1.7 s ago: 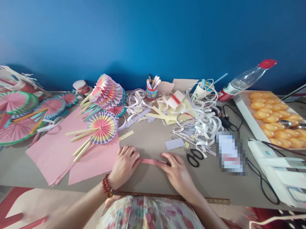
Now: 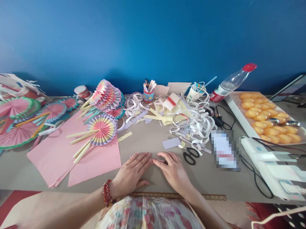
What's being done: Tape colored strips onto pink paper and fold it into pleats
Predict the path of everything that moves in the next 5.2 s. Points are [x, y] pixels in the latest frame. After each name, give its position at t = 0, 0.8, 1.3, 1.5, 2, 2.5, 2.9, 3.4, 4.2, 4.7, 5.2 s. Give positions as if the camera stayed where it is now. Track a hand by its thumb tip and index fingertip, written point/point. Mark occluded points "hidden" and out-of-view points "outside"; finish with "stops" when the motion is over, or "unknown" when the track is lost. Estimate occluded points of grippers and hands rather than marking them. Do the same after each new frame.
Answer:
pleated pink paper with colored strips: [150, 161] [152, 161] [150, 161] [150, 161] [150, 161] [147, 159] [147, 161] [145, 161] [157, 116] [159, 118] [152, 97]
left hand: [150, 183]/[153, 161] [149, 185]/[153, 162] [158, 196]/[161, 162] [157, 196]/[161, 162] [158, 197]/[161, 161] [137, 164]/[143, 150] [142, 177]/[144, 154] [133, 162]/[143, 152] [134, 116]/[138, 112] [134, 113]/[137, 114] [137, 112]/[141, 97]
right hand: [162, 163]/[153, 160] [169, 166]/[160, 164] [171, 167]/[160, 162] [174, 168]/[163, 160] [173, 167]/[162, 162] [174, 167]/[162, 159] [167, 168]/[160, 162] [165, 161]/[160, 162] [180, 122]/[179, 114] [184, 123]/[183, 126] [178, 119]/[178, 116]

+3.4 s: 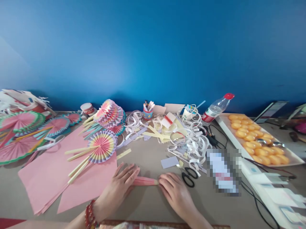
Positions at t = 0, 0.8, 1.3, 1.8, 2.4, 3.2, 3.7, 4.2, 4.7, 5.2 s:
pleated pink paper with colored strips: [143, 181] [156, 137] [157, 138] [151, 120] [157, 146] stops
left hand: [130, 182]/[141, 171] [137, 136]/[140, 133] [137, 133]/[138, 134] [139, 133]/[143, 120] [159, 148]/[167, 145] [151, 140]/[155, 147] [151, 140]/[155, 148] [155, 141]/[161, 143] [157, 145]/[160, 145] [155, 145]/[161, 143]
right hand: [163, 182]/[158, 183] [174, 142]/[173, 135] [178, 143]/[177, 146] [173, 139]/[173, 138] [159, 142]/[160, 140] [161, 139]/[159, 137] [161, 140]/[157, 137] [160, 141]/[158, 139] [158, 141]/[160, 143] [160, 141]/[158, 141]

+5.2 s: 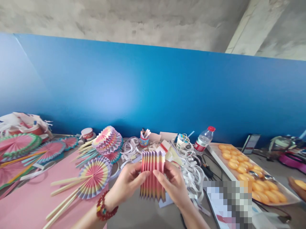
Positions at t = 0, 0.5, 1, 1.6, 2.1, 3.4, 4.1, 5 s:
pleated pink paper with colored strips: [153, 174] [150, 169] [151, 169] [151, 167] [151, 169] [152, 170] [152, 167] [125, 196]
left hand: [151, 173]/[156, 171] [148, 165]/[153, 167] [148, 164]/[153, 165] [146, 164]/[148, 162] [145, 163]/[148, 166] [148, 165]/[149, 169] [147, 163]/[151, 163] [120, 185]/[119, 171]
right hand: [156, 170]/[154, 170] [157, 163]/[151, 161] [156, 163]/[151, 160] [156, 164]/[152, 159] [153, 166]/[151, 162] [152, 168]/[153, 170] [154, 165]/[155, 169] [161, 165]/[158, 157]

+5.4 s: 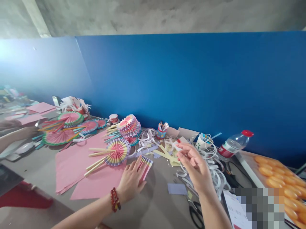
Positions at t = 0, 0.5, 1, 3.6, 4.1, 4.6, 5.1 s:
pleated pink paper with colored strips: [142, 169] [144, 149] [145, 151] stops
flat pink paper sheet: [98, 181] [98, 181] [98, 181] [152, 210] [148, 207] [152, 204] [151, 202]
left hand: [143, 180]/[147, 163] [142, 158]/[151, 149] [150, 169]/[150, 153] outside/[159, 208] [142, 228]/[155, 204] outside/[158, 200] [147, 219]/[157, 200]
right hand: [180, 154]/[178, 147] [183, 156]/[181, 148] [183, 160]/[180, 152] unknown

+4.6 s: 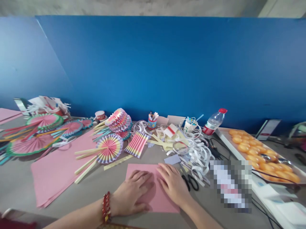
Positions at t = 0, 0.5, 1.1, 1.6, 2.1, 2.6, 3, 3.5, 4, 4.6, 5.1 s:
pleated pink paper with colored strips: [137, 144] [137, 144] [139, 141] [139, 147] [120, 121] [107, 118] [120, 119] [132, 122] [137, 120] [141, 133] [138, 137]
flat pink paper sheet: [152, 188] [151, 185] [148, 183] [150, 174] stops
long purple paper strips: hidden hidden hidden hidden [142, 133] [142, 133] [139, 139] [148, 136] [147, 142] [148, 149] [149, 151]
left hand: [152, 214]/[157, 183] [149, 204]/[157, 184] [144, 151]/[143, 135] [139, 140]/[139, 128] [121, 119]/[117, 106] [107, 111]/[105, 101] [123, 116]/[121, 106] [136, 123]/[134, 115] [140, 122]/[139, 114] [146, 137]/[148, 126] [133, 134]/[141, 127]
right hand: [163, 178]/[156, 170] [163, 177]/[156, 169] [164, 178]/[157, 170] [165, 180]/[158, 170] [164, 177]/[158, 168] [147, 138]/[143, 138] [147, 141]/[145, 141] [152, 141]/[153, 142] [149, 146]/[146, 141] [158, 153]/[152, 152] [186, 162]/[181, 157]

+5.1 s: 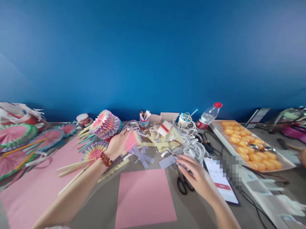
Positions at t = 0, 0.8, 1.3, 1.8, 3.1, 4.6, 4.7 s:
pleated pink paper with colored strips: [130, 142] [125, 146] stops
flat pink paper sheet: [145, 197] [146, 197] [150, 201] stops
roll of white tape: hidden hidden hidden [177, 146] [173, 149] [142, 190] [142, 188]
left hand: [124, 139]/[132, 130] [139, 221]/[150, 192] [144, 221]/[155, 194] [144, 223]/[154, 195] [161, 159]/[163, 142] [141, 175]/[144, 186] [141, 175]/[144, 185]
right hand: [182, 168]/[176, 162] [187, 180]/[184, 177] [180, 157]/[175, 155] [180, 149]/[177, 149] [176, 142]/[173, 136] [159, 154]/[154, 139] [153, 147]/[151, 133]

